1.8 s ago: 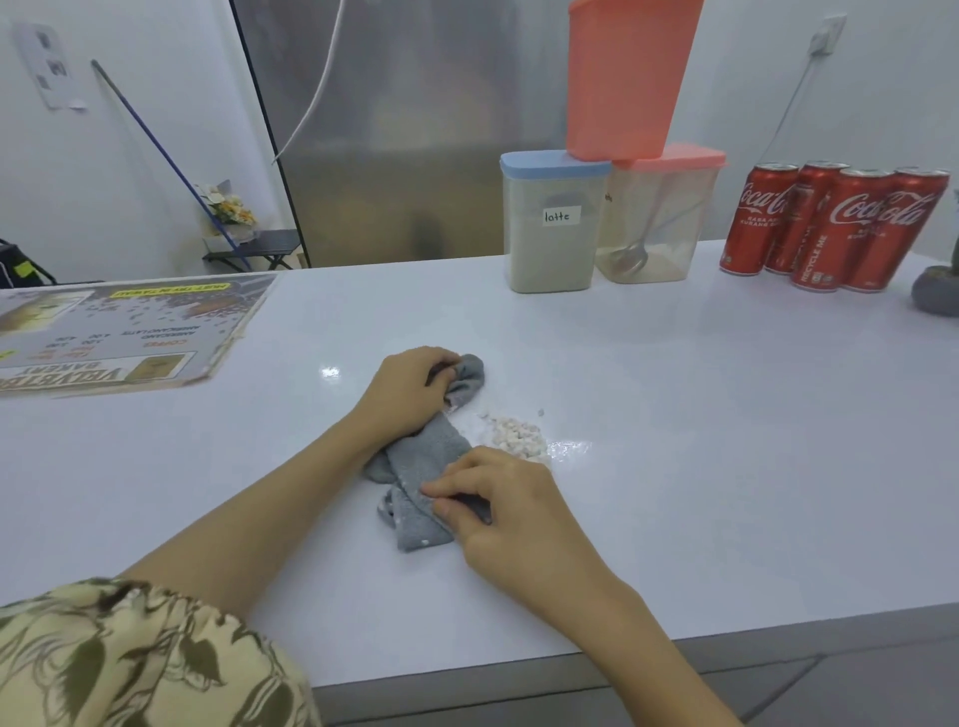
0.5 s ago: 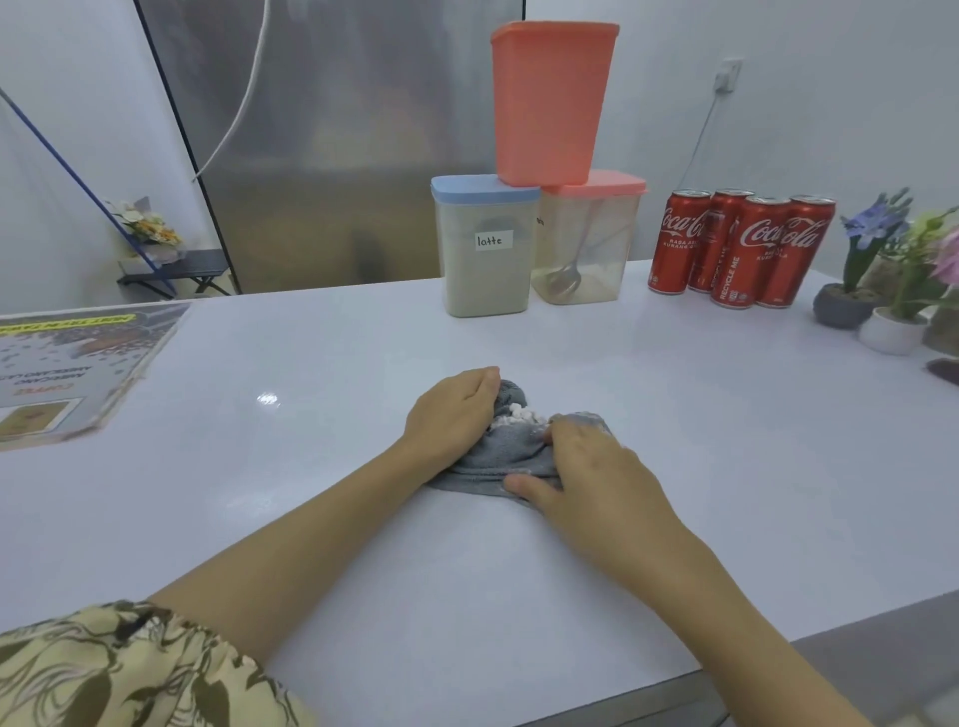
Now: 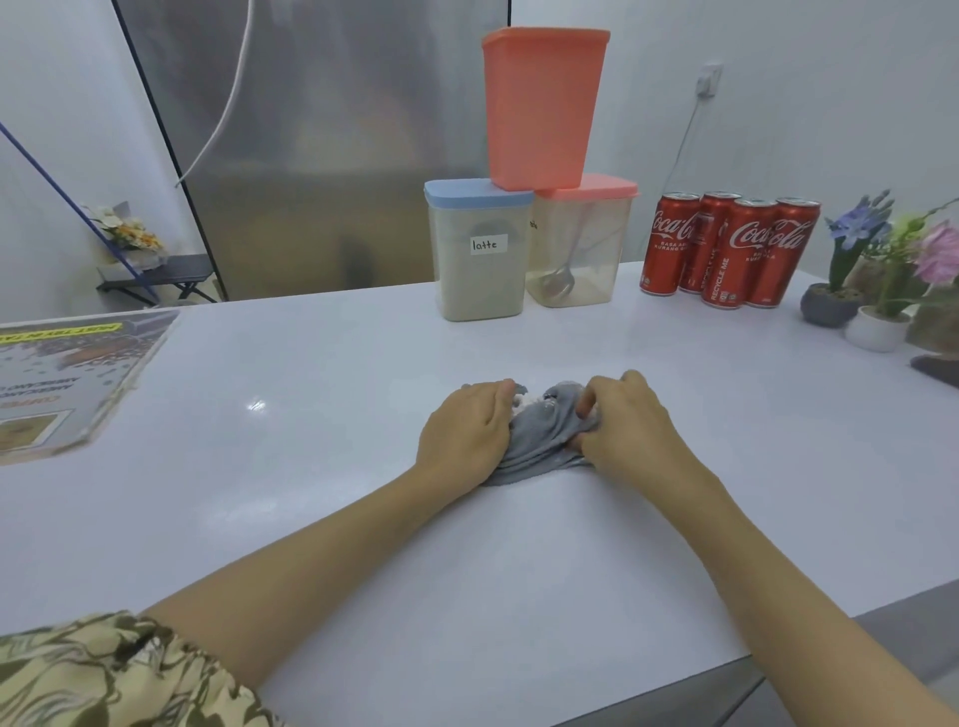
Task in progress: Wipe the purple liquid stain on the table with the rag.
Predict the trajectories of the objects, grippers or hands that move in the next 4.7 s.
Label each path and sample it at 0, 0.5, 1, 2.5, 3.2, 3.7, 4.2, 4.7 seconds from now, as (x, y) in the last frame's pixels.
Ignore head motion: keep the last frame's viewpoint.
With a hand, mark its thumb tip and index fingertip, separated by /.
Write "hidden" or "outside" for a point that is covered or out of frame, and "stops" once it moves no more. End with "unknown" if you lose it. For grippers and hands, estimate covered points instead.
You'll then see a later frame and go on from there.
grey rag: (542, 435) (528, 434) (513, 434) (519, 429) (497, 466) (497, 466) (495, 467) (503, 463)
clump of white crumbs: (523, 400) (521, 387) (515, 408) (513, 417) (506, 431) stops
left hand: (506, 372)/(524, 406) (520, 392)/(508, 361) (491, 445)/(463, 368) (542, 431)/(516, 393) (486, 404)/(464, 390) (509, 413)/(502, 367) (498, 402)/(492, 402) (546, 393)/(528, 378)
right hand: (582, 432)/(585, 413) (545, 381)/(531, 379) (520, 398)/(497, 400) (594, 378)/(575, 356) (563, 377)/(548, 364) (551, 380)/(533, 373) (534, 424)/(550, 432) (548, 414)/(566, 428)

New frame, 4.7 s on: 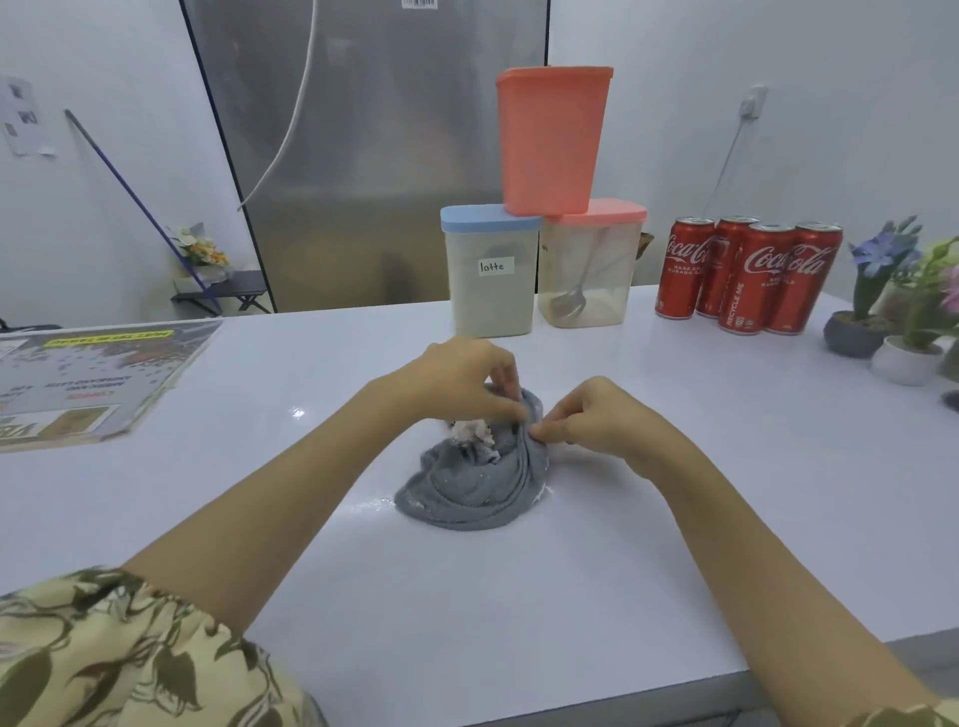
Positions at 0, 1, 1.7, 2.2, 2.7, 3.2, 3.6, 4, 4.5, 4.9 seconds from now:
grey rag: (479, 474) (497, 475) (484, 436) (457, 447) (453, 458) (507, 456) (520, 516) (512, 514) (498, 519) (482, 534)
left hand: (528, 409)/(513, 394) (542, 441)/(508, 446) (422, 402)/(402, 415) (476, 411)/(471, 397) (394, 403)/(438, 402) (568, 459)/(540, 395) (548, 523)/(559, 432) (516, 553)/(484, 440) (481, 536)/(474, 469) (470, 507)/(454, 500)
right hand: (528, 430)/(548, 445) (549, 453)/(536, 444) (544, 467)/(532, 444) (462, 457)/(460, 450) (489, 495)/(473, 497) (560, 393)/(543, 395) (514, 428)/(489, 408) (499, 470)/(472, 440) (509, 487)/(488, 440) (491, 482)/(499, 466)

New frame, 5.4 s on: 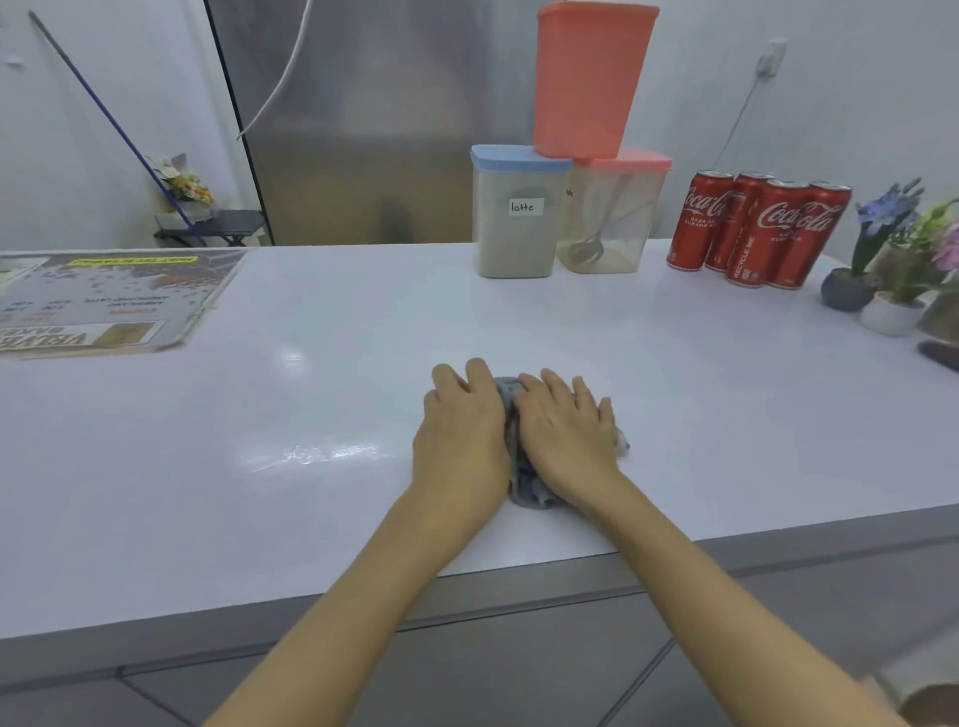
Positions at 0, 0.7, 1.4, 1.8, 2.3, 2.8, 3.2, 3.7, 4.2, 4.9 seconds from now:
grey rag: (524, 444) (530, 425) (500, 381) (555, 387) (522, 405) (592, 363) (592, 401) (486, 429) (532, 437) (589, 418)
left hand: (491, 415)/(484, 372) (380, 368)/(363, 332) (386, 345)/(383, 297) (378, 348)/(376, 303) (379, 361)/(383, 314) (372, 371)/(377, 321) (381, 368)/(386, 320) (370, 368)/(376, 320) (371, 365)/(381, 322) (384, 375)/(396, 337)
right hand: (524, 394)/(520, 365) (487, 396)/(490, 385) (462, 378)/(465, 363) (495, 376)/(504, 356) (479, 397)/(497, 382) (567, 315)/(565, 322) (565, 369)/(566, 353) (463, 428)/(444, 421) (499, 457)/(498, 440) (553, 409)/(548, 386)

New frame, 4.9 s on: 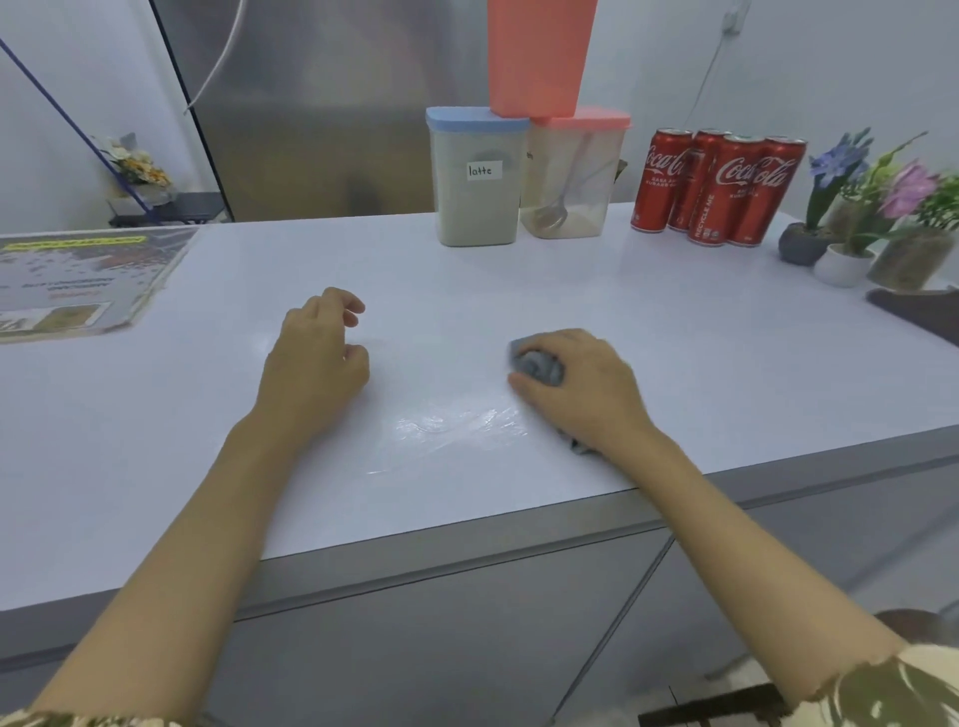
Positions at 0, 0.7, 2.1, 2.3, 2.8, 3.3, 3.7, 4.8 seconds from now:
grey rag: (548, 378) (608, 356) (160, 405) (268, 366) (518, 373) (692, 337) (595, 363) (892, 338)
left hand: (341, 345)/(352, 307) (334, 357)/(347, 321) (100, 353)/(127, 324) (149, 331)/(177, 305) (285, 333)/(306, 312) (493, 311)/(500, 293) (495, 316)/(499, 299) (792, 307)/(798, 292)
right hand: (512, 370)/(508, 348) (564, 353)/(556, 326) (144, 415)/(149, 391) (252, 370)/(252, 350) (489, 367)/(489, 342) (658, 330)/(653, 309) (559, 373)/(545, 352) (854, 342)/(848, 300)

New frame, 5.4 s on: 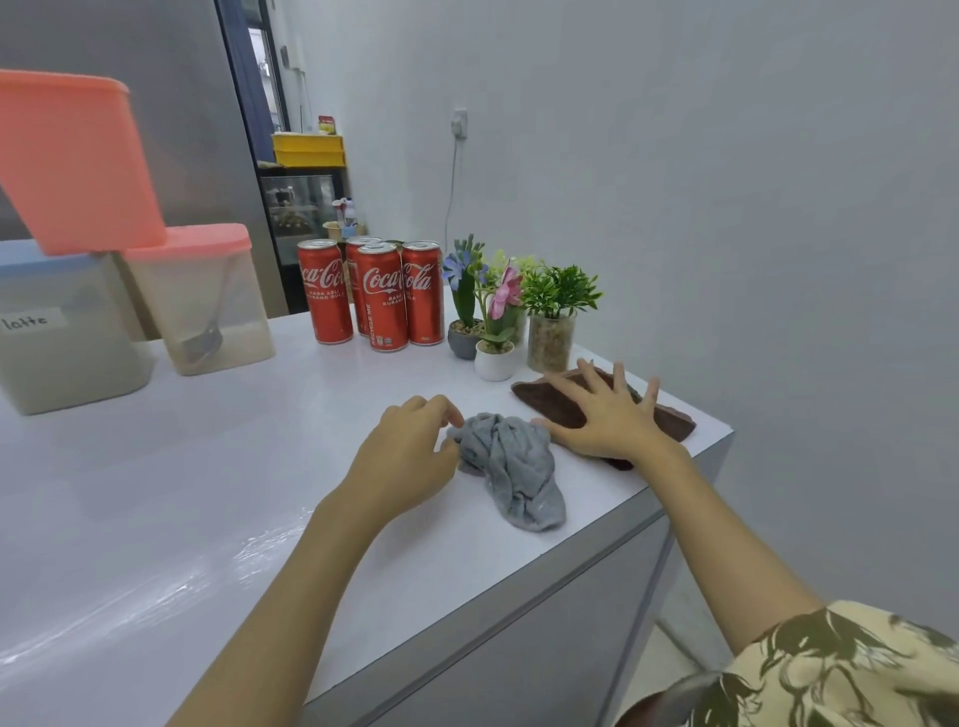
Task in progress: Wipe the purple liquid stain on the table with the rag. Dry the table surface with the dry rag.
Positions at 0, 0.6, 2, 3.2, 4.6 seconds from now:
brown folded rag: (607, 412) (612, 411) (289, 517) (234, 571) (347, 509)
left hand: (447, 431)/(462, 411) (459, 430)/(473, 413) (236, 455)/(280, 426) (55, 501)/(76, 461) (252, 432)/(242, 418)
right hand: (534, 414)/(543, 372) (546, 405)/(543, 386) (371, 424)/(301, 421) (150, 598)/(186, 507) (276, 515)/(294, 457)

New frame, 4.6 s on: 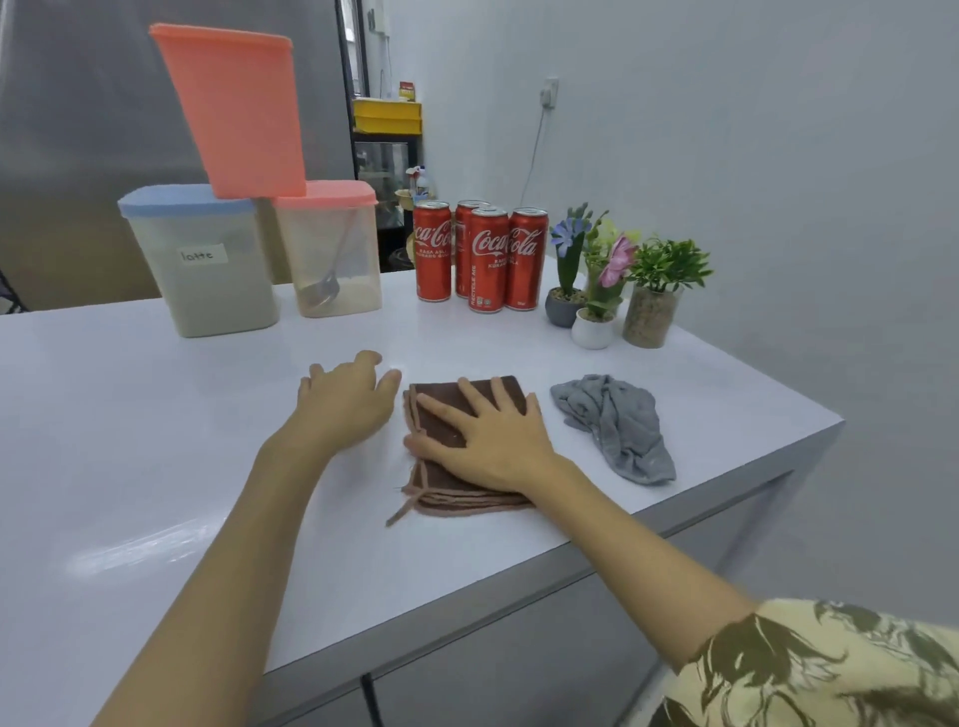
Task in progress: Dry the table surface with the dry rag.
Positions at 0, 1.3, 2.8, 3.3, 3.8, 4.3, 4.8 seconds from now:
brown folded rag: (469, 444) (451, 488) (391, 375) (430, 384) (412, 345) (403, 327) (274, 434)
left hand: (389, 367)/(373, 356) (387, 369)/(373, 358) (296, 360)/(280, 348) (316, 355)/(298, 349) (331, 329)/(322, 320) (320, 316)/(313, 313) (232, 356)/(224, 346)
right hand: (409, 440)/(417, 395) (358, 469)/(369, 419) (338, 364)/(344, 333) (398, 373)/(411, 344) (387, 325)/(408, 312) (375, 310)/(388, 297) (215, 415)/(219, 392)

